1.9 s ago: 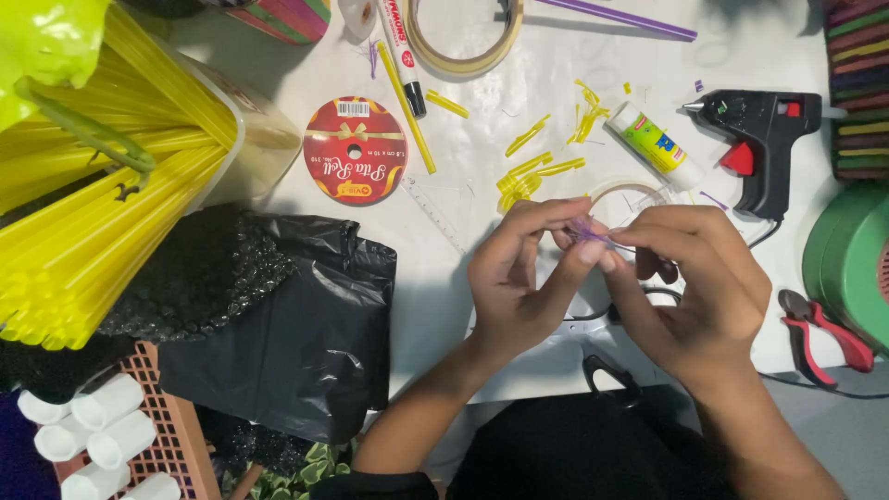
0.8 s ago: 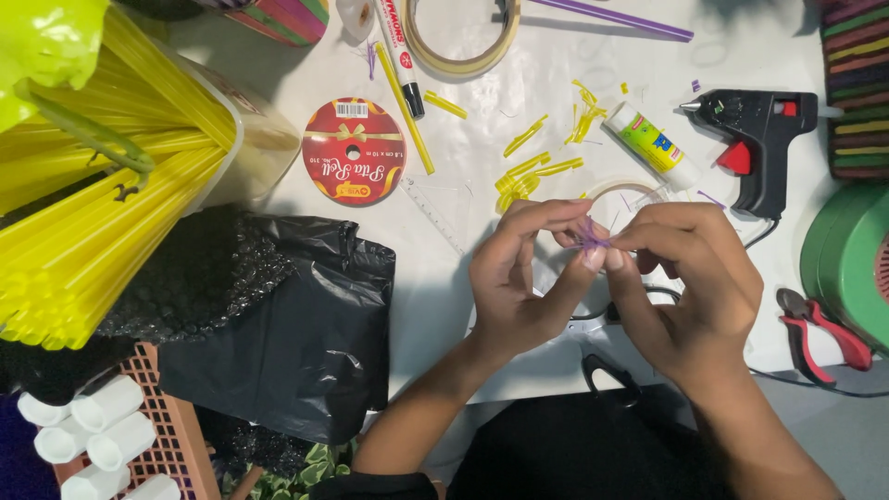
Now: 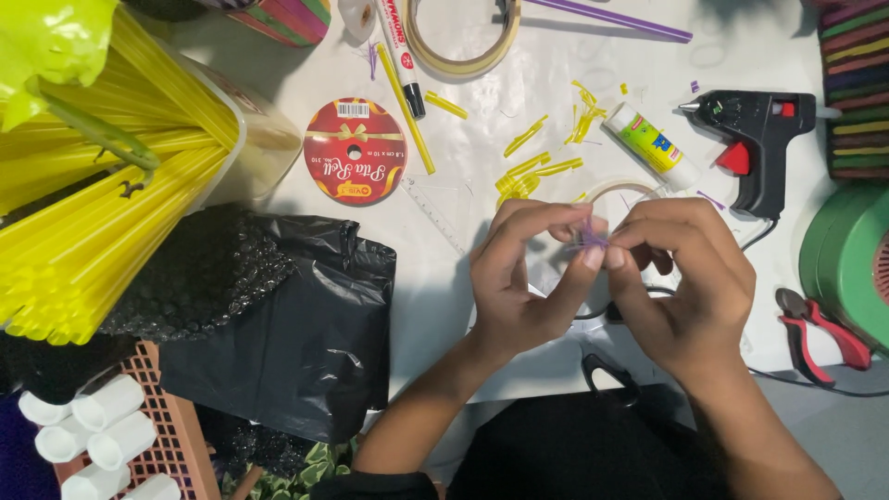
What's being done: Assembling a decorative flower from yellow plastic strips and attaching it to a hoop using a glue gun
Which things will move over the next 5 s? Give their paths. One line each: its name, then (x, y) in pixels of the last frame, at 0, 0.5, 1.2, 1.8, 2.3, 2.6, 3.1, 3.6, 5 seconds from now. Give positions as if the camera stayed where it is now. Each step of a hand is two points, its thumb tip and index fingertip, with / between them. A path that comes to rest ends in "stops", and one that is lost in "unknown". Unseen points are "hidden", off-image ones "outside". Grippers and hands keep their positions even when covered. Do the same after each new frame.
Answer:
purple fringed tuft on a wire stem: (590, 237) (608, 227) (606, 228) (610, 242) (615, 254) (607, 231) (599, 235) (602, 245) (615, 249)
left hand: (592, 243)/(583, 214) (585, 239)/(562, 226) (601, 238)/(602, 240) (602, 248)/(606, 247) (608, 258)/(612, 252) (606, 240)/(600, 233) (602, 238)/(605, 234) (598, 244)/(605, 240) (602, 244)/(615, 241)
right hand: (612, 244)/(617, 237) (625, 241)/(625, 232) (628, 236)/(626, 233) (620, 248)/(617, 249) (625, 260)/(615, 253) (622, 250)/(631, 234) (622, 245)/(636, 239) (627, 246)/(635, 238) (629, 250)/(619, 250)

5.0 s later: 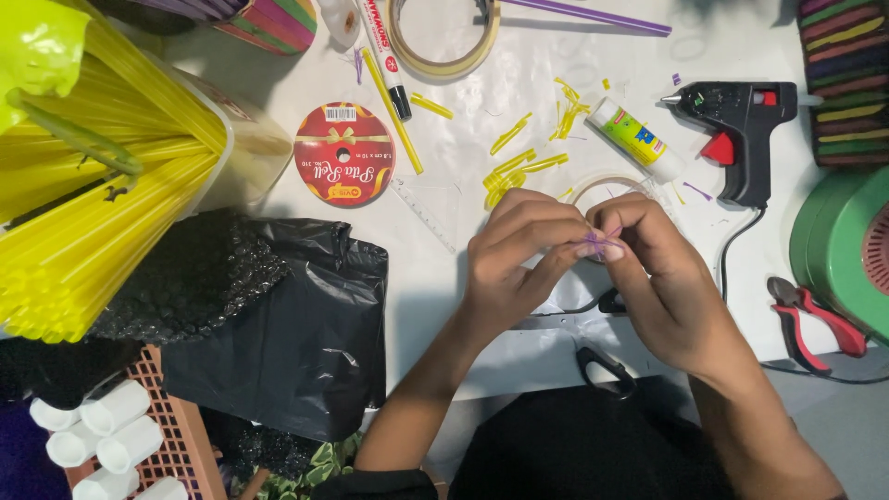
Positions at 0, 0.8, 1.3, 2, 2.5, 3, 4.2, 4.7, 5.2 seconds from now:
purple fringed tuft on a wire stem: (596, 242) (592, 224) (595, 243) (580, 228) (575, 225) (583, 235) (576, 244) (574, 242) (595, 239)
left hand: (581, 237)/(595, 233) (587, 237)/(589, 229) (589, 260)/(593, 243) (580, 244)/(577, 230) (578, 248)/(578, 237) (580, 257)/(585, 253) (582, 262)/(576, 256) (580, 264)/(576, 257) (578, 270)/(581, 250)
right hand: (611, 243)/(601, 243) (610, 241)/(601, 243) (607, 265)/(593, 267) (599, 256)/(601, 252) (589, 261)/(586, 271) (595, 261)/(594, 270) (587, 270)/(583, 277) (586, 272)/(581, 276) (599, 270)/(598, 279)

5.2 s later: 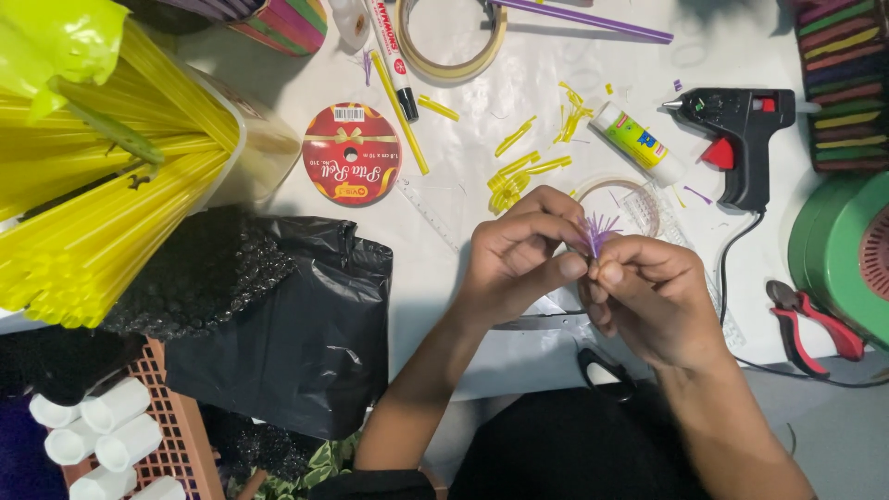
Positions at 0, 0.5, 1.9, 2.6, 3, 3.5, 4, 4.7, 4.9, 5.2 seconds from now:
purple fringed tuft on a wire stem: (596, 237) (586, 238) (575, 233) (590, 226) (579, 230) (577, 233) (582, 219) (659, 184) (640, 191) (638, 196)
left hand: (580, 266)/(583, 247) (582, 261)/(582, 250) (578, 253)/(579, 251) (595, 252)/(588, 239) (593, 254)/(582, 239) (591, 255)/(579, 245) (587, 244)/(578, 235) (458, 183)/(465, 162) (521, 207)/(516, 189) (505, 198)/(515, 188)
right hand: (600, 269)/(599, 277) (594, 270)/(591, 281) (586, 262)/(578, 269) (597, 256)/(594, 258) (592, 250)/(589, 253) (596, 257)/(584, 264) (589, 251)/(587, 252) (627, 228)/(633, 218) (611, 231)/(618, 216) (610, 235)/(617, 224)

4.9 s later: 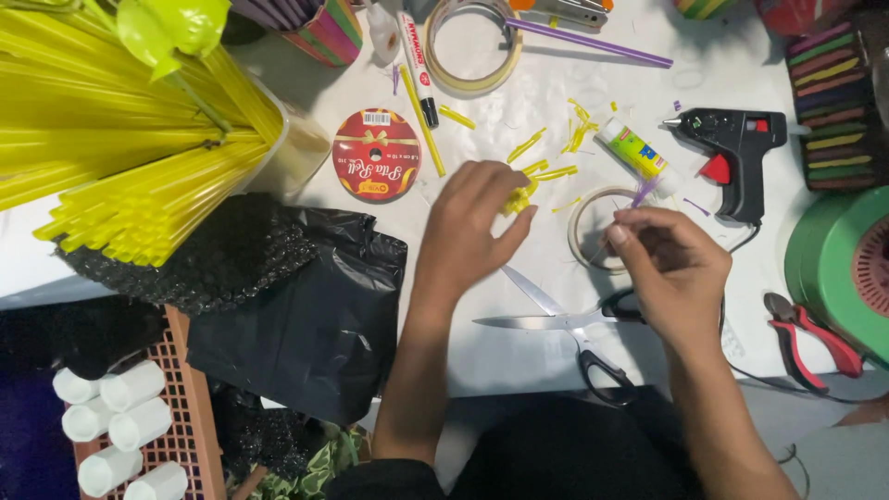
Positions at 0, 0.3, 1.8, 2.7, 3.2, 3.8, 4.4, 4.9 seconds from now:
purple fringed tuft on a wire stem: (642, 194) (640, 200) (725, 185) (650, 199) (594, 208) (605, 217) stops
yellow plastic straw flower: (520, 199) (528, 189) (578, 224) (523, 175) stops
left hand: (531, 203)/(527, 185) (516, 197)/(526, 188) (567, 235)/(561, 212) (509, 184)/(512, 164) (591, 228)/(592, 221) (598, 233)/(601, 233) (596, 228)/(599, 227) (591, 222)/(595, 224)
right hand: (614, 231)/(621, 217) (613, 236)/(619, 225) (664, 230)/(676, 212) (625, 247)/(624, 221) (595, 250)/(592, 235) (617, 223)/(624, 216) stops

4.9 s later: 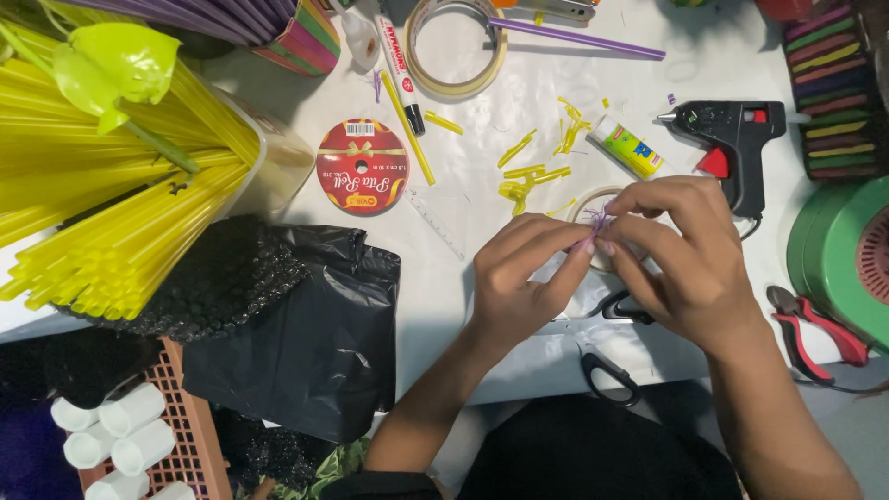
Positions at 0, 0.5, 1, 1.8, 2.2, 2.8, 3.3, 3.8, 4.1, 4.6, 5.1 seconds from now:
purple fringed tuft on a wire stem: (599, 225) (610, 231) (600, 232) (604, 233) (600, 228) (586, 222) (601, 180) (620, 137) (632, 81) (653, 62) outside
yellow plastic straw flower: (515, 193) (515, 193) (515, 193) (515, 193) (515, 193) (515, 193) (520, 188) (547, 178) (562, 160) (569, 135) (536, 67)
left hand: (585, 235)/(589, 237) (594, 237)/(592, 236) (587, 236)/(589, 235) (588, 236)/(588, 237) (578, 232)/(586, 230) (576, 227)/(577, 219) (497, 205)/(517, 178) (515, 197)/(537, 174) (559, 200)/(558, 169) (566, 145)/(568, 151) (516, 82)/(507, 60)
right hand: (608, 235)/(614, 226) (593, 247)/(616, 219) (607, 238)/(610, 231) (608, 228)/(609, 224) (597, 244)/(595, 241) (580, 235)/(586, 228) (580, 216)/(585, 205) (587, 179)/(597, 166) (595, 127)/(610, 115) (616, 108)/(628, 102) outside

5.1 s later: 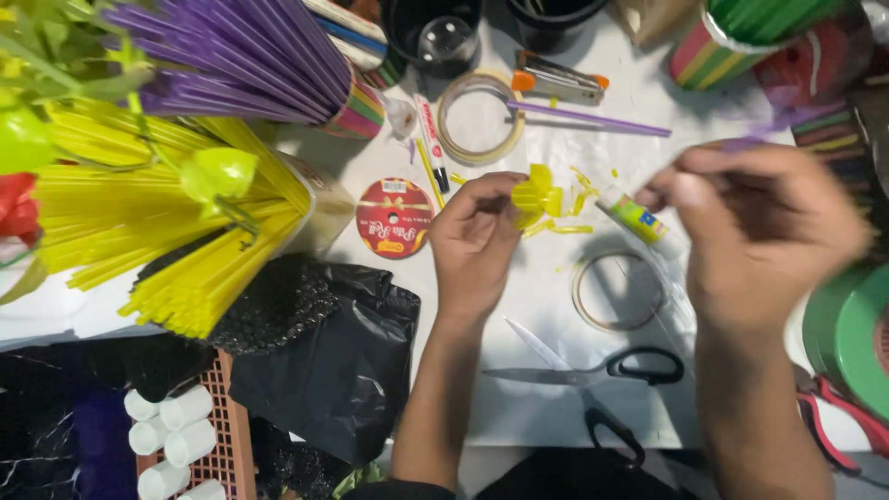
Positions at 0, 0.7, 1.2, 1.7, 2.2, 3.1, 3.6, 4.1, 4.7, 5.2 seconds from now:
purple fringed tuft on a wire stem: (757, 136) hidden hidden hidden (825, 289) (716, 231) (697, 245) (644, 250) (646, 247) (662, 293)
yellow plastic straw flower: (536, 197) (619, 287) (635, 305) (632, 302) (630, 294) (620, 264) (613, 266) (607, 262) (611, 257) (623, 284)
left hand: (519, 207)/(514, 187) (598, 307)/(597, 268) (608, 314)/(607, 283) (609, 313)/(605, 282) (607, 297)/(603, 280) (595, 274)/(592, 252) (593, 273)/(588, 254) (591, 269)/(589, 252) (592, 261)/(594, 249) (602, 279)/(608, 270)
right hand: (677, 167)/(696, 164) (796, 326)/(795, 347) (740, 307)/(763, 323) (751, 296)/(731, 316) (731, 283)/(752, 286) (708, 283)/(780, 182) (716, 250)/(734, 252) (645, 281)/(644, 264) (639, 268)/(638, 255) (792, 268)/(772, 223)

